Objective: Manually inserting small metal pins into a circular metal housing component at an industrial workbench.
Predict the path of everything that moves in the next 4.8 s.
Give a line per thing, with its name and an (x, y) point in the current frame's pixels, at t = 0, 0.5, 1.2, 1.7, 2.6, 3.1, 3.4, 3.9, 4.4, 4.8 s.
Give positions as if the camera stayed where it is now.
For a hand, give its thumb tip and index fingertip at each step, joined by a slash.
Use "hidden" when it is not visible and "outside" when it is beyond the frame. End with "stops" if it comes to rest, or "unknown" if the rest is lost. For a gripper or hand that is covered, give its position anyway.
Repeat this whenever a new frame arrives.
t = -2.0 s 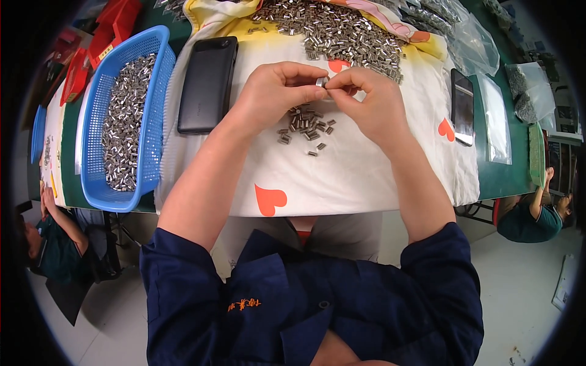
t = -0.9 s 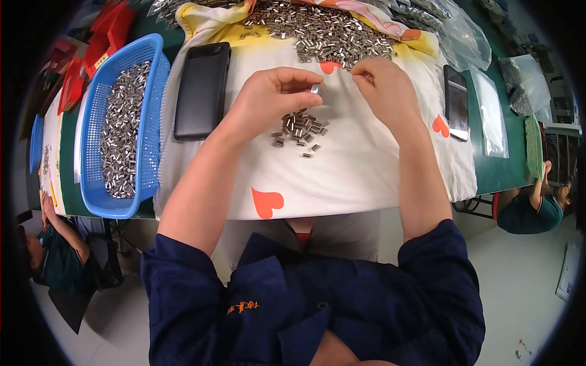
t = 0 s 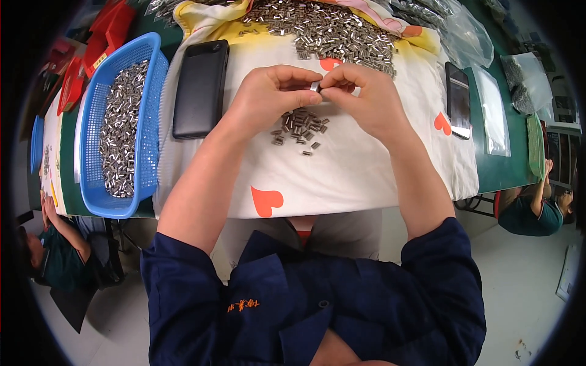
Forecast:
round metal ring housing: (315, 87) (316, 87) (315, 78) (317, 77) (306, 83) (306, 83) (308, 81) (308, 85) (302, 84) (309, 82)
small metal pin: hidden hidden hidden hidden hidden (324, 119) (327, 95) (313, 89) hidden hidden
left hand: (314, 95)/(315, 78) (312, 96)/(317, 80) (313, 86)/(313, 71) (314, 85)/(316, 71) (304, 93)/(308, 76) (302, 95)/(304, 78) (303, 91)/(306, 76) (306, 95)/(310, 77) (299, 94)/(301, 79) (307, 90)/(310, 74)
right hand: (329, 90)/(329, 82) (366, 81)/(366, 81) (347, 89)/(343, 83) (342, 118)/(336, 113) (323, 90)/(321, 85) (335, 116)/(333, 108) (333, 102)/(332, 97) (321, 94)/(322, 91) (328, 98)/(325, 94) (325, 90)/(323, 85)

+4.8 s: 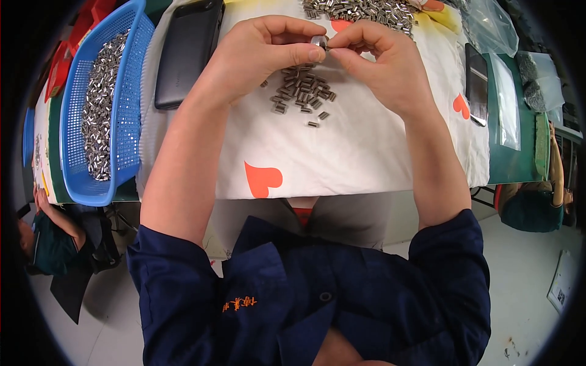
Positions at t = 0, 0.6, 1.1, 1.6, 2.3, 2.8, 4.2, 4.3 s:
round metal ring housing: (320, 43) (311, 51) (312, 43) (322, 46) (313, 47) (320, 44) (319, 53) (321, 52)
small metal pin: (323, 115) (323, 115) (323, 115) (323, 115) (327, 75) (330, 45) hidden hidden
small metal pin: (313, 124) (313, 124) (313, 124) (313, 124) (313, 124) (313, 124) (337, 55) (333, 53)
left hand: (316, 51)/(320, 35) (306, 62)/(310, 43) (306, 54)/(310, 37) (319, 57)/(324, 38) (309, 57)/(313, 40) (316, 55)/(321, 36) (317, 62)/(322, 46) (318, 61)/(323, 45)
right hand: (338, 53)/(335, 47) (336, 67)/(335, 60) (346, 84)/(344, 80) (337, 57)/(335, 51) (334, 117)/(328, 109) (340, 51)/(336, 44) (344, 68)/(344, 62) (345, 59)/(343, 54)

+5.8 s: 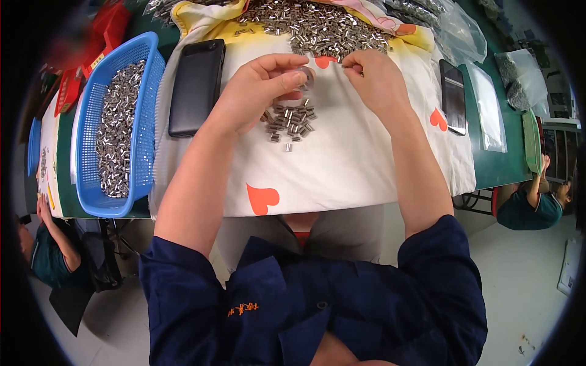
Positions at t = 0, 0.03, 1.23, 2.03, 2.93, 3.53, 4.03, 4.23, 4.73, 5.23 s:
round metal ring housing: (306, 78) (306, 76) (307, 77) (315, 91) (308, 73) (317, 91) (308, 73) (309, 74) (309, 80) (313, 86)
left hand: (301, 75)/(304, 61) (301, 74)/(304, 60) (306, 83)/(307, 69) (315, 100)/(317, 87) (306, 80)/(307, 67) (316, 100)/(318, 86) (306, 82)/(308, 68) (306, 81)/(308, 66) (307, 87)/(309, 74) (312, 93)/(315, 80)
right hand: (350, 66)/(350, 64) (350, 66)/(350, 64) (321, 87)/(323, 83) (351, 56)/(348, 51) (319, 81)/(321, 73) (341, 58)/(341, 52) (333, 72)/(331, 70) (323, 81)/(321, 77) (325, 84)/(322, 76) (352, 64)/(349, 60)

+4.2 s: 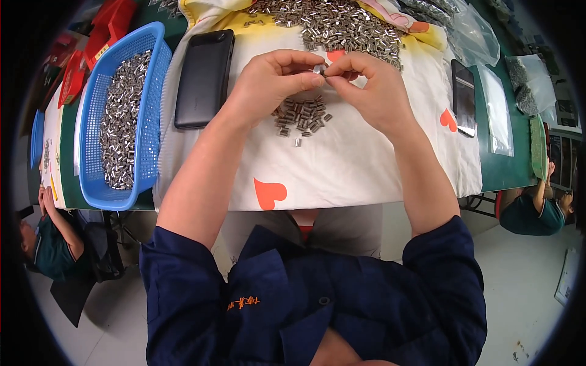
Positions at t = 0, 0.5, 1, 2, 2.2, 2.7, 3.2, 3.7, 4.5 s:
round metal ring housing: (320, 70) (319, 76) (324, 82) (319, 74) (326, 82) (319, 74) stops
left hand: (316, 77)/(319, 62) (318, 83)/(320, 69) (323, 90)/(326, 77) (321, 84)/(321, 70) (326, 92)/(328, 78) (319, 82)/(321, 67) stops
right hand: (334, 78)/(332, 74) (336, 81)/(333, 72) (362, 61)/(360, 57) (337, 75)/(336, 68) (357, 55)/(357, 50) (348, 66)/(348, 60) (332, 79)/(332, 75) (333, 80)/(332, 72) (346, 66)/(344, 61)

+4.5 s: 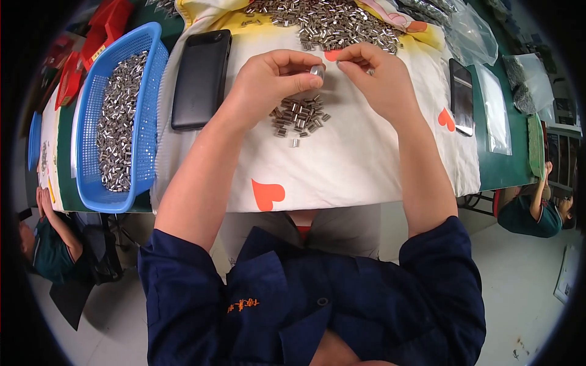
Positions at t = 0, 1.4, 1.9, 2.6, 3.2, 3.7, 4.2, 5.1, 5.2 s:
left hand: (315, 79)/(316, 66) (318, 86)/(320, 73) (314, 77)/(316, 63) (318, 84)/(320, 71) (315, 77)/(316, 62) (319, 82)/(320, 67) (319, 92)/(322, 78) (319, 81)/(321, 67) (319, 82)/(321, 68)
right hand: (344, 65)/(342, 60) (372, 77)/(375, 73) (332, 79)/(330, 72) (372, 56)/(370, 50) (333, 78)/(328, 71) (333, 81)/(333, 75) (381, 72)/(377, 69) (331, 81)/(332, 74) (333, 83)/(333, 77)

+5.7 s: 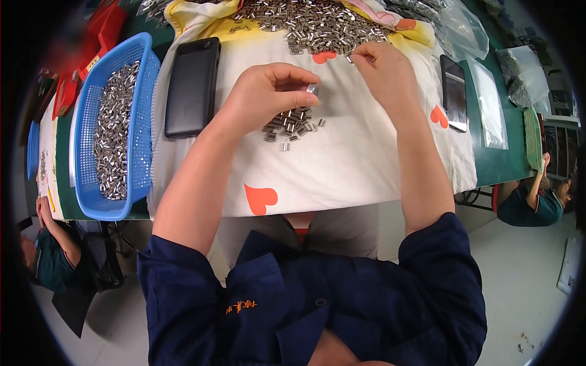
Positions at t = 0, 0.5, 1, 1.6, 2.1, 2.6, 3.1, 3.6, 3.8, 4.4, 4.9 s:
round metal ring housing: (313, 89) (306, 74) (309, 75) (300, 68) (308, 106) (296, 81) (299, 75) (309, 86) (306, 74) stops
left hand: (309, 98)/(313, 82) (304, 80)/(305, 65) (308, 83)/(309, 70) (300, 75)/(299, 59) (303, 112)/(310, 94) (291, 85)/(295, 66) (298, 81)/(300, 65) (308, 92)/(310, 78) (305, 80)/(307, 65) (302, 79)/(303, 62) (305, 83)/(306, 66)
right hand: (358, 56)/(358, 55) (328, 79)/(328, 73) (320, 84)/(323, 76) (340, 63)/(340, 61) (368, 72)/(367, 69) (326, 82)/(323, 78) (319, 82)/(317, 80) (369, 67)/(367, 62) (366, 66)/(362, 63) (329, 78)/(323, 73) (321, 83)/(324, 78)

